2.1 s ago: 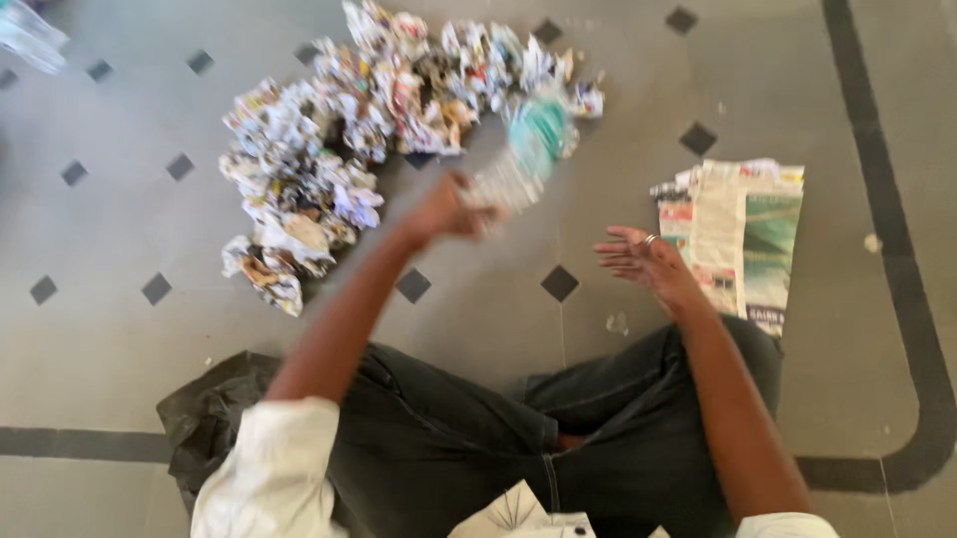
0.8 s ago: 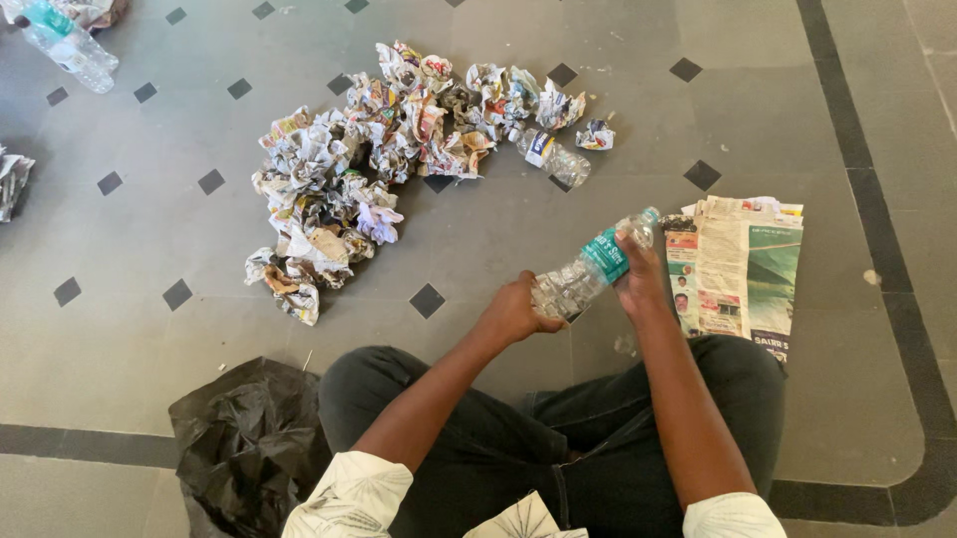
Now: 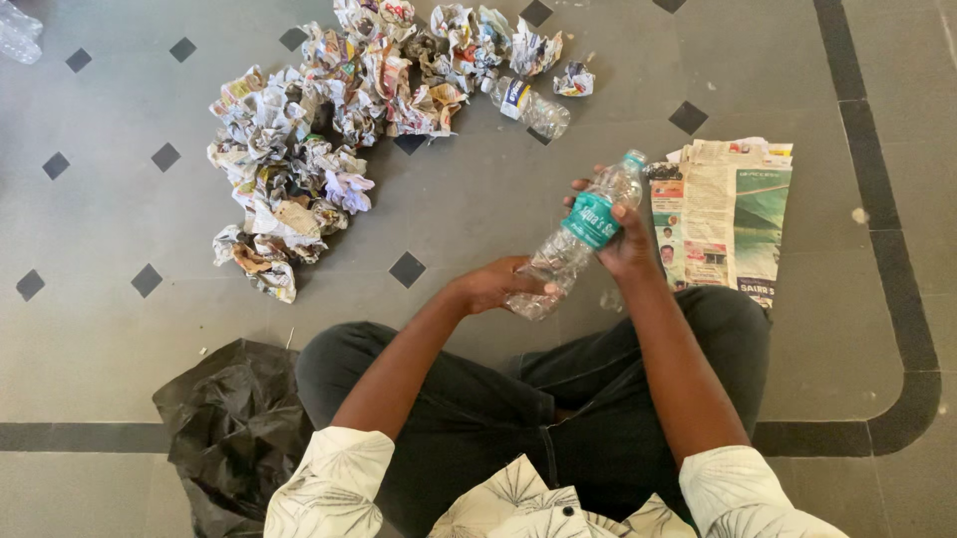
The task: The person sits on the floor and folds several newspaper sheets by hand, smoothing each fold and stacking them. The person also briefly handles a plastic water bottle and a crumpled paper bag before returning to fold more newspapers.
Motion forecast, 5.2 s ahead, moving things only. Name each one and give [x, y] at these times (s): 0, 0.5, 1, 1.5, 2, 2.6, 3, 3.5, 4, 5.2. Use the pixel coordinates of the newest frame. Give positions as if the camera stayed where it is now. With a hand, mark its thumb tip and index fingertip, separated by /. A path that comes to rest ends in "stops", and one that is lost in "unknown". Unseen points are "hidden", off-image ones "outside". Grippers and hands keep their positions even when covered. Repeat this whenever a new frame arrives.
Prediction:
clear plastic water bottle with teal label: [580, 236] [582, 229] [578, 209] [574, 216] [581, 240] [549, 202] [705, 114] [750, 97] [706, 115] [706, 115]
left hand: [548, 290]/[557, 274] [549, 298]/[552, 278] [560, 284]/[528, 226] [557, 283]/[536, 265] [564, 306]/[554, 289] [558, 265]/[538, 242] [556, 309]/[532, 241] [536, 309]/[524, 256] [538, 309]/[527, 252] [535, 312]/[518, 265]
right hand: [616, 208]/[599, 169] [609, 197]/[605, 169] [573, 207]/[584, 186] [570, 212]/[571, 185] [617, 204]/[582, 183] [575, 212]/[560, 191] [674, 144]/[715, 128] [719, 137]/[782, 115] [771, 94]/[823, 80] [791, 168]/[804, 134]

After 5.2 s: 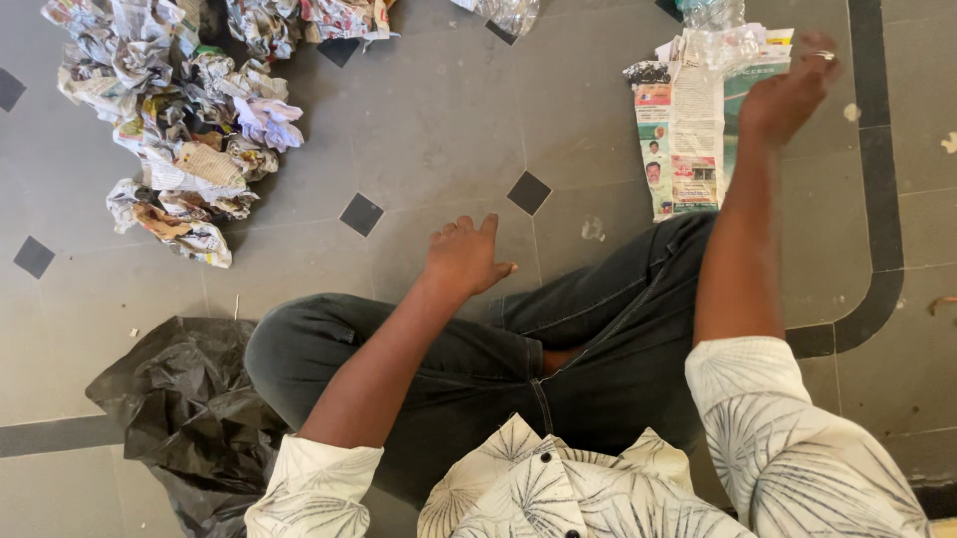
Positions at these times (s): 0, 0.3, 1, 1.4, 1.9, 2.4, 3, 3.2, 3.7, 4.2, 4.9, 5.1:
torn newspaper sheet with rows of portraits: [199, 167] [199, 167] [187, 172] [173, 149] [215, 162] [239, 148] [517, 225] [518, 198] [527, 176] [514, 156] [486, 140] [475, 160]
left hand: [512, 271]/[489, 218] [509, 271]/[483, 225] [258, 155]/[243, 142] [212, 163]/[147, 147] [192, 162]/[192, 157] [220, 114]/[218, 81] [421, 144]/[431, 115] [477, 170]/[456, 149] [500, 195]/[491, 185] [440, 159]/[438, 146] [366, 141]/[367, 130] [389, 151]/[389, 142]
right hand: [786, 78]/[804, 36] [669, 113]/[671, 106] [552, 192]/[560, 172] [552, 195]/[559, 174] [555, 199]/[562, 178] [553, 195]/[559, 175] [521, 183]/[514, 168] [529, 150]/[531, 143] [553, 131]/[555, 127] [578, 127]/[582, 118] [584, 121]/[609, 110] [531, 140]/[563, 99]

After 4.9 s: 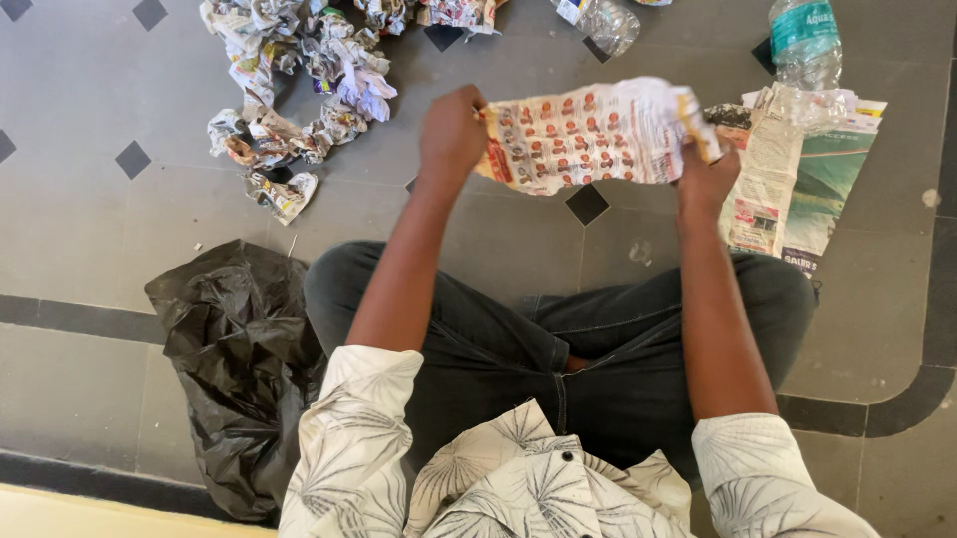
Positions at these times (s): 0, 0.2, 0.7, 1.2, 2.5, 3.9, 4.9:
torn newspaper sheet with rows of portraits: [591, 138] [576, 155] [566, 148] [574, 144] [569, 145] [572, 162] [571, 162]
left hand: [477, 117]/[480, 108] [491, 132]/[492, 124] [538, 100]/[551, 77] [548, 131]/[542, 102] [512, 139]/[501, 108] [601, 191]/[581, 146] [544, 217]/[547, 163]
right hand: [688, 137]/[716, 131] [636, 145]/[682, 110] [569, 109]/[563, 87] [544, 136]/[546, 109] [618, 125]/[642, 87] [567, 160]/[563, 132] [592, 196]/[611, 153]

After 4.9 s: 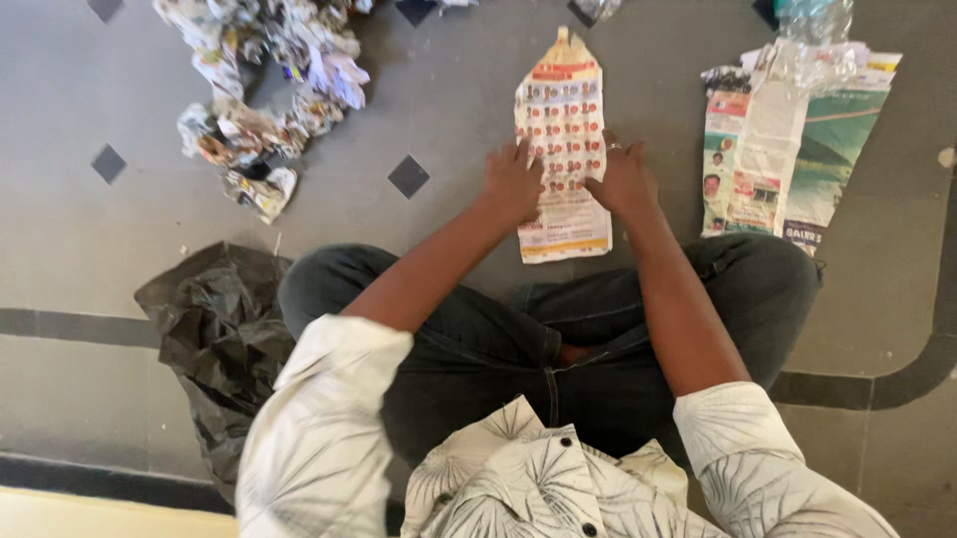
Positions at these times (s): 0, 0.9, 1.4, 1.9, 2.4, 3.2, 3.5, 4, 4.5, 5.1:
left hand: [536, 209]/[537, 152] [548, 282]/[563, 232] stops

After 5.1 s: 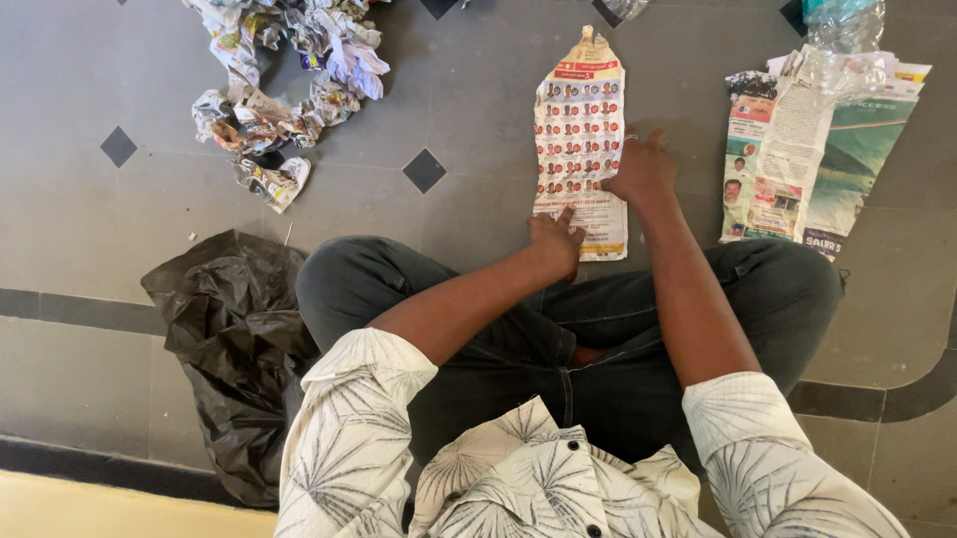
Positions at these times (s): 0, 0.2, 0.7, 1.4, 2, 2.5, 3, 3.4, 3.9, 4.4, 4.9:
right hand: [598, 189]/[630, 132] [599, 185]/[631, 131] [600, 183]/[630, 129] [600, 181]/[631, 127] [599, 182]/[626, 118] [599, 167]/[623, 107] [575, 150]/[580, 150] [575, 153]/[582, 130] [570, 155]/[570, 148] [572, 171]/[571, 183] [567, 170]/[570, 183]

